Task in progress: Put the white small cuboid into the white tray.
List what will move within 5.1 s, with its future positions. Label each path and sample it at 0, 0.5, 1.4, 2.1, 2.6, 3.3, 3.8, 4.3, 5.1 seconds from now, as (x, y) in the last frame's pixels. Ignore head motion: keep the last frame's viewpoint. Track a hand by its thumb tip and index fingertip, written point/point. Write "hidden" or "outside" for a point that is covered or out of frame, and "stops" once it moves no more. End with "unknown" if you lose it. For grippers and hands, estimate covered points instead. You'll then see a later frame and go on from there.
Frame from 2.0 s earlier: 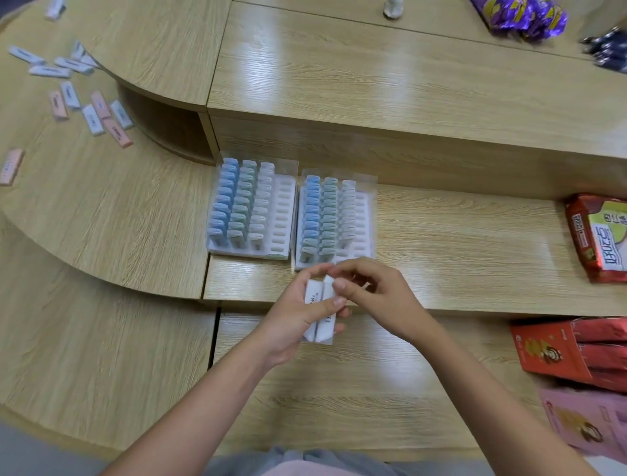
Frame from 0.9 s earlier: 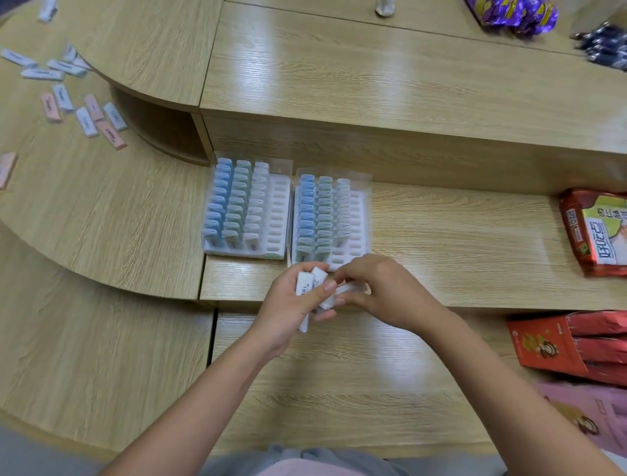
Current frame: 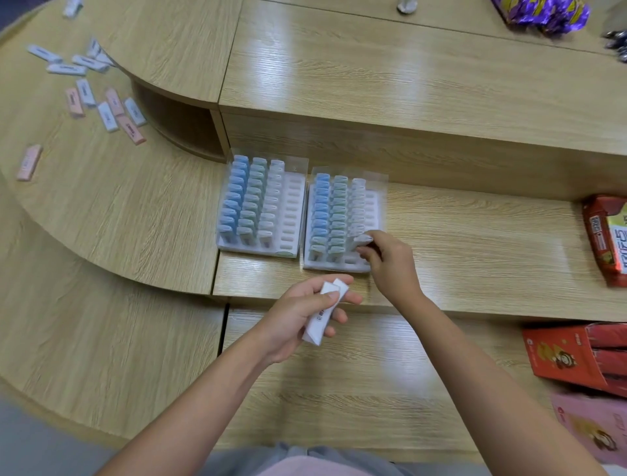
white small cuboid: (337, 291) (333, 303) (334, 298) (359, 252) (353, 255) (357, 253) stops
white small cuboid: (320, 314) (322, 297) (320, 285) (320, 296) (327, 290) (299, 234) (292, 164) (291, 173) (297, 184)
left hand: (340, 295)/(354, 282) (345, 286)/(347, 281) (338, 266)/(344, 271) (328, 279)/(338, 272) (324, 271)/(325, 265) (294, 244)/(289, 235) (258, 301)/(263, 292) (251, 303)/(259, 293) (201, 423)/(200, 416)
right hand: (368, 248)/(362, 247) (362, 253)/(365, 243) (345, 282)/(338, 268) (359, 261)/(358, 257) (351, 261)/(358, 261) (321, 225)/(320, 213) (305, 157)/(306, 156) (303, 170)/(302, 170) (260, 380)/(260, 379)

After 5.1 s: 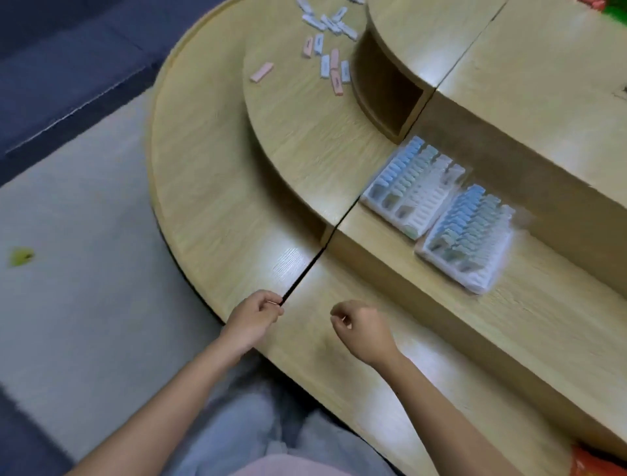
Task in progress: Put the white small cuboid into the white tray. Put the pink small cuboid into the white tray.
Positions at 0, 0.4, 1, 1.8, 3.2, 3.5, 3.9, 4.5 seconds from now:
left hand: (277, 316)/(279, 311) (109, 389)/(113, 381) outside (5, 53)/(16, 61) outside outside outside outside
right hand: (332, 314)/(329, 315) (187, 293)/(185, 292) (127, 243)/(130, 247) (120, 68)/(125, 77) outside outside outside (337, 2)/(340, 9)

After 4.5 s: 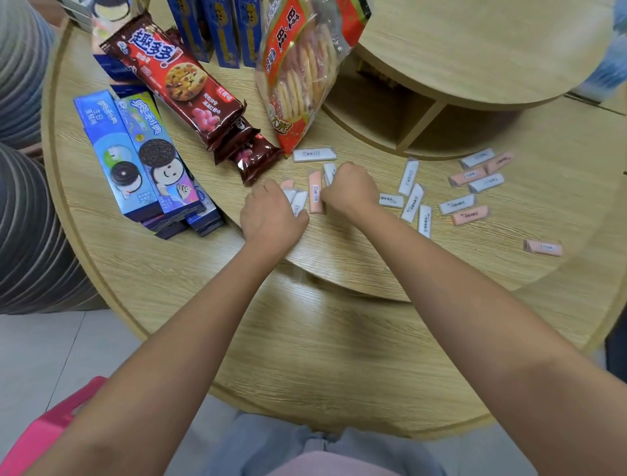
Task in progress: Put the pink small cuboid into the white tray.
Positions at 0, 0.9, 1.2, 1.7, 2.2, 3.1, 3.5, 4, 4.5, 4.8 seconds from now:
white small cuboid: (298, 203) (290, 183) (290, 204) (295, 204) (298, 211) (295, 216) (349, 245) (358, 280) (354, 280) (350, 273)
white small cuboid: (325, 177) (320, 179) (307, 180) (306, 165) (296, 178) hidden hidden hidden hidden hidden
white small cuboid: (289, 196) (282, 186) (279, 187) hidden hidden hidden hidden hidden hidden hidden
white small cuboid: (330, 175) (326, 175) (317, 177) (317, 163) hidden hidden hidden hidden hidden hidden
pink small cuboid: (287, 185) (282, 171) (280, 175) hidden hidden hidden hidden hidden hidden hidden
white small cuboid: (315, 154) (315, 154) (315, 154) (315, 154) (315, 154) (337, 169) (384, 249) (380, 275) (370, 273) (366, 266)
white small cuboid: (394, 262) (394, 262) (394, 262) (394, 262) (394, 262) (394, 262) (394, 262) (405, 248) (434, 220) (436, 208)
left hand: (302, 208)/(271, 189) (294, 190)/(291, 183) (301, 187)/(302, 181) (303, 161)/(319, 170) (301, 161)/(307, 162) (324, 188)/(309, 184) (387, 228)/(379, 224) (388, 255)/(388, 255) (381, 249)/(379, 250) (379, 243)/(376, 243)
right hand: (331, 189)/(338, 183) (310, 193)/(320, 188) (317, 195)/(321, 189) (298, 190)/(310, 185) (290, 202)/(294, 193) (338, 177)/(344, 175) (386, 248)/(386, 222) (395, 249)/(413, 253) (435, 226)/(439, 231) (417, 216)/(440, 217)

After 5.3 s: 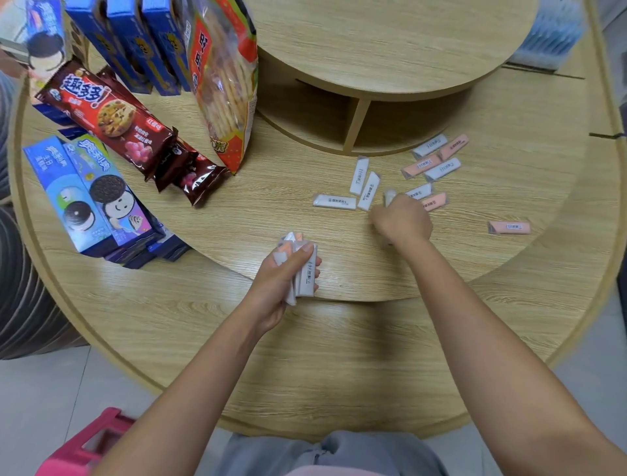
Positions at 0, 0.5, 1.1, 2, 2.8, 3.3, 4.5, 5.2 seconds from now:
white small cuboid: (287, 278) (277, 279) (278, 280) (272, 278) (289, 324) (468, 457) outside outside
white small cuboid: (308, 270) (296, 271) (296, 270) (290, 268) (311, 321) outside outside outside
white small cuboid: (390, 198) (379, 171) (379, 195) (366, 198) (388, 298) outside outside outside
white small cuboid: (368, 190) (367, 178) (372, 177) (356, 175) hidden hidden hidden hidden
white small cuboid: (360, 176) (360, 176) (360, 176) (348, 179) (367, 274) hidden hidden hidden
white small cuboid: (335, 201) (335, 201) (335, 201) (335, 201) (361, 274) outside outside outside
left hand: (312, 245)/(315, 245) (303, 246)/(305, 244) (303, 245)/(306, 244) (296, 243)/(299, 242) (321, 288)/(322, 288) (521, 450)/(512, 454) outside outside
right hand: (381, 203)/(385, 213) (353, 176)/(371, 186) (371, 167)/(370, 176) (330, 198)/(348, 194) (357, 278)/(358, 284) outside outside outside

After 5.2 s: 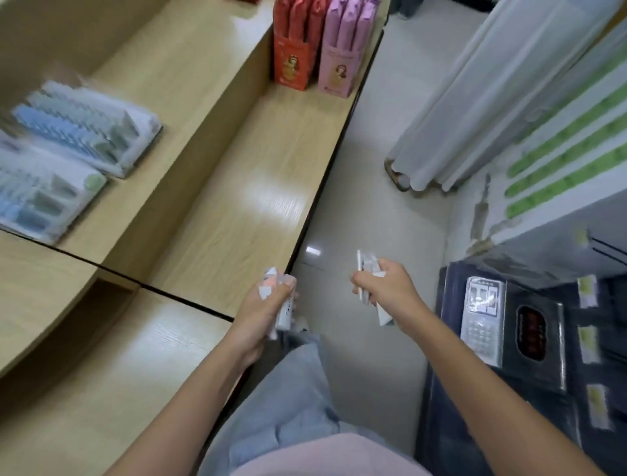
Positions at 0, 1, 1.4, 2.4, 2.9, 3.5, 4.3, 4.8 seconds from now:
white small cuboid: (267, 299) (217, 214) (214, 217) (211, 221) (185, 218) (175, 216) (153, 210) (185, 208)
white small cuboid: (286, 306) (229, 207) hidden hidden hidden hidden hidden hidden
white small cuboid: (361, 275) (228, 181) (220, 200) hidden hidden hidden hidden hidden
left hand: (296, 272)/(296, 277) (214, 191)/(212, 204) (212, 203)/(204, 213) (201, 207)/(199, 217) (179, 199)/(185, 199) (172, 190)/(166, 193) (154, 185)/(142, 188) (175, 191)/(183, 196)
right hand: (353, 274)/(358, 279) (229, 187)/(232, 184) (218, 202)/(223, 193) (217, 177)/(219, 177) (124, 74)/(118, 66) outside (66, 137)/(61, 139) (192, 172)/(188, 173)

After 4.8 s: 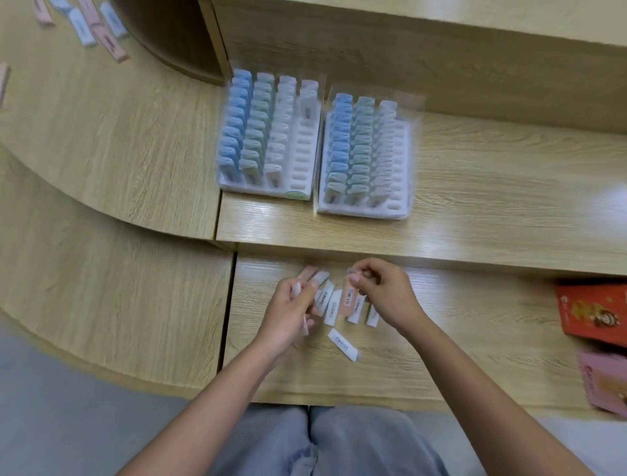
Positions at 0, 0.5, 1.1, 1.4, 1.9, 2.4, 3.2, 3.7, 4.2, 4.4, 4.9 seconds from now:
white small cuboid: (299, 299) (298, 246) (310, 240) (315, 287) (310, 283) (305, 229) (314, 97) hidden hidden hidden (309, 102)
left hand: (315, 280)/(316, 288) (299, 234)/(306, 227) (319, 253)/(308, 215) (331, 314)/(332, 281) (326, 274)/(315, 293) (303, 216)/(301, 207) (314, 82)/(316, 78) (316, 90)/(316, 87) (306, 94)/(306, 99) (304, 97)/(307, 105) (286, 256)/(290, 254)
right hand: (354, 279)/(351, 276) (373, 294)/(370, 291) (403, 306)/(404, 302) (398, 302)/(402, 296) (374, 299)/(381, 295) (363, 286)/(364, 278) (323, 102)/(322, 100) (315, 112)/(309, 105) (313, 118)/(319, 117) (315, 120)/(317, 121) (370, 276)/(367, 277)

